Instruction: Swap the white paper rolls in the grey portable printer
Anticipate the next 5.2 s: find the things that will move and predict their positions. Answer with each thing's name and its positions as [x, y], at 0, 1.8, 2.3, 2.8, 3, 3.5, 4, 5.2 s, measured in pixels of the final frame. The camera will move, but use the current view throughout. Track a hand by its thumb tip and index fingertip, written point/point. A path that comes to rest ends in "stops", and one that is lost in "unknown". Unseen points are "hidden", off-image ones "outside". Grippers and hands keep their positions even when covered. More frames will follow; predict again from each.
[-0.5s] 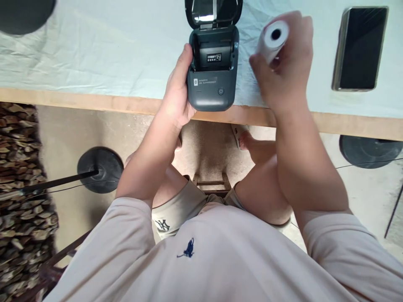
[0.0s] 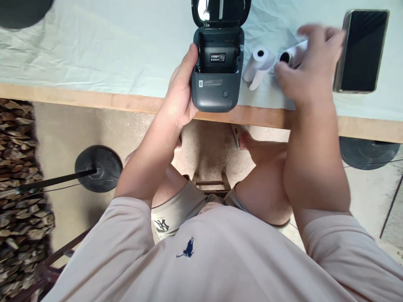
grey portable printer: [217, 70] [218, 71] [219, 72] [219, 72] [217, 72] [219, 73] [222, 74] [221, 77]
white paper roll: [296, 55] [323, 19] [320, 20] [313, 23] [315, 30] [315, 29] hidden [234, 65]
left hand: [194, 45]/[223, 37] [197, 43]/[226, 41] [201, 43]/[228, 50] [198, 43]/[224, 45] [199, 44]/[228, 44] [198, 45]/[226, 47] [204, 49]/[228, 57] [211, 54]/[220, 66]
right hand: [284, 68]/[298, 29] outside/[325, 7] [305, 25]/[322, 17] [299, 39]/[312, 33] [301, 35]/[313, 28] [306, 36]/[318, 26] unknown

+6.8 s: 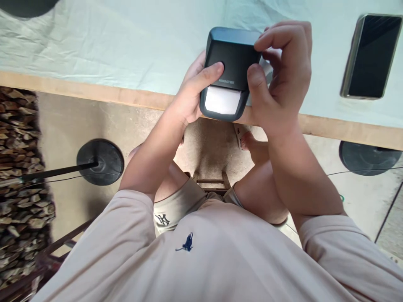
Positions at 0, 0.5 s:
left hand: [225, 63]/[238, 43] [225, 70]/[233, 37]
right hand: [254, 73]/[251, 55] [238, 86]/[246, 47]

